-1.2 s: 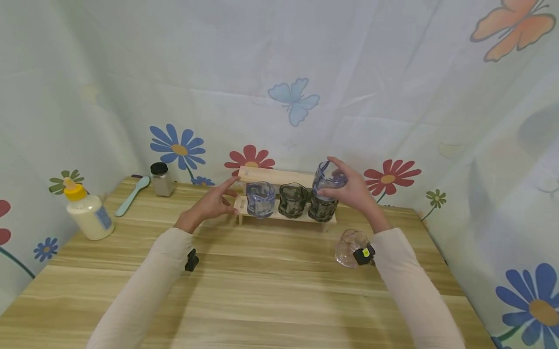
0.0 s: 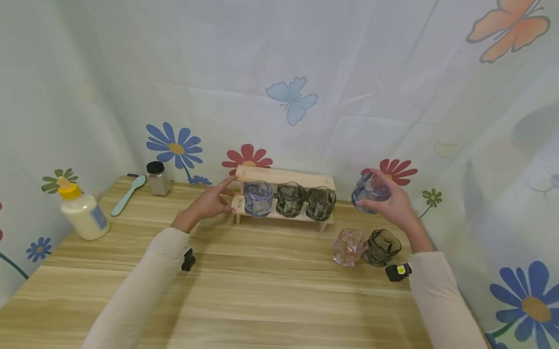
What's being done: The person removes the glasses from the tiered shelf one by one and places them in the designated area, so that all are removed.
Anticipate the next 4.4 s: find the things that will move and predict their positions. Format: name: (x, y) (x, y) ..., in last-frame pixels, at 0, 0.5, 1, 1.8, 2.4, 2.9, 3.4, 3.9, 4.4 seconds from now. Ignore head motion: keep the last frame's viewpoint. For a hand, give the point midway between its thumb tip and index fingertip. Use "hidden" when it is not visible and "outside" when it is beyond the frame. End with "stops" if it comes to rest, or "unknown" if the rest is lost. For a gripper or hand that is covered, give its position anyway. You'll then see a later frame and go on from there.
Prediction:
blue translucent glass: (370, 193) (388, 203) (405, 212) (415, 228) (415, 239) (412, 244) (410, 247) stops
right hand: (357, 185) (376, 193) (394, 201) (405, 216) (403, 230) (401, 235) stops

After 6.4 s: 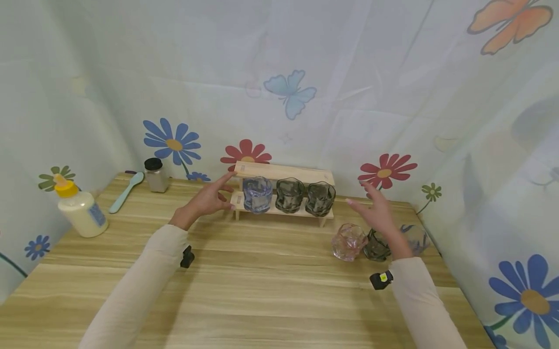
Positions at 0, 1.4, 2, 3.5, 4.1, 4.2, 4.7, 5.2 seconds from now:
dark green translucent glass: (320, 199) (320, 199) (319, 199) (318, 199) (321, 198) (323, 198) (329, 199) (336, 205)
right hand: (347, 190) (313, 190) (310, 192) (309, 192) (312, 190) (313, 190) (318, 191) (325, 197)

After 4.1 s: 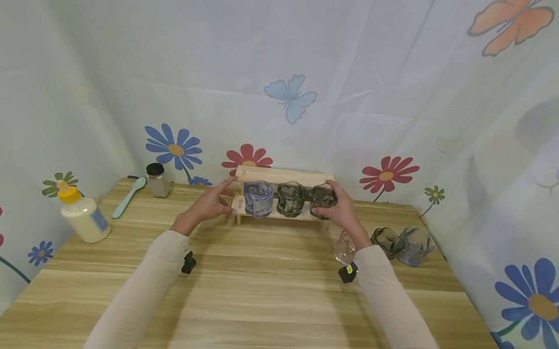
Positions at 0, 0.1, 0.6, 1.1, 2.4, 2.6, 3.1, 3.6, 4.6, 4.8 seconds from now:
dark green translucent glass: (323, 201) (324, 201) (330, 202) (338, 209) (350, 237) (355, 243) (360, 255) (362, 266) (357, 271) (357, 272)
right hand: (313, 194) (315, 193) (319, 195) (327, 200) (338, 227) (342, 234) (346, 246) (348, 256) (345, 264) (346, 265)

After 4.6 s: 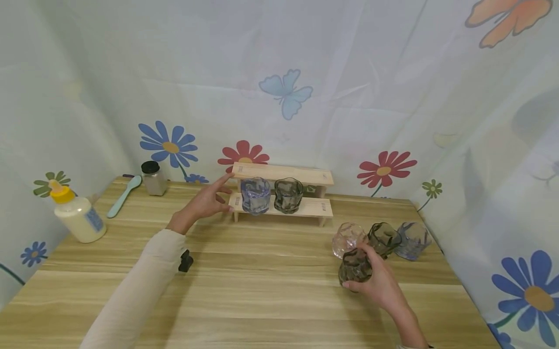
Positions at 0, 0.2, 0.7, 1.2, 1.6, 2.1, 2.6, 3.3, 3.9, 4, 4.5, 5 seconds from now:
dark green translucent glass: (355, 268) (354, 268) (352, 269) (351, 269) (346, 282) stops
right hand: (343, 260) (343, 261) (345, 262) (347, 259) (351, 249) (337, 226) (316, 212) (294, 199) (284, 191) (283, 190) (279, 186) (276, 189)

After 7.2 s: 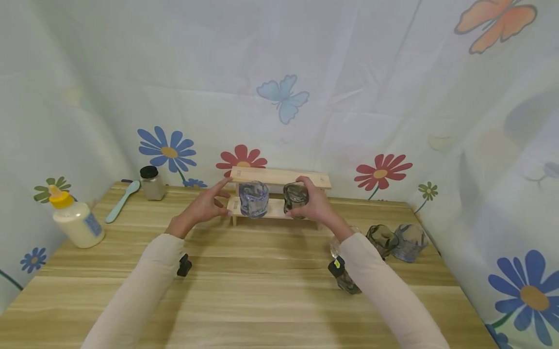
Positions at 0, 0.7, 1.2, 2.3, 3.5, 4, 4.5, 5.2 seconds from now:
dark green translucent glass: (296, 199) (312, 204) (326, 213) (352, 230) (390, 249) (397, 259) (392, 264) (388, 266)
right hand: (286, 196) (301, 203) (314, 209) (340, 225) (377, 244) (383, 252) (379, 260) (377, 263)

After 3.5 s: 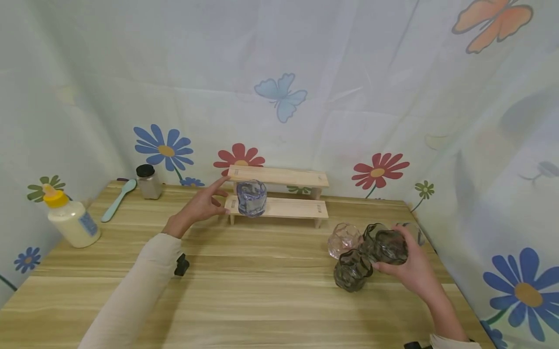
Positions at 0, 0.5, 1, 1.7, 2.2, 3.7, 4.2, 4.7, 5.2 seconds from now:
dark green translucent glass: (388, 248) (394, 258) (390, 263) (386, 264) (384, 265) (390, 267) stops
right hand: (374, 242) (381, 251) (376, 259) (374, 261) (373, 260) (341, 224) (313, 213) (289, 202) (268, 197)

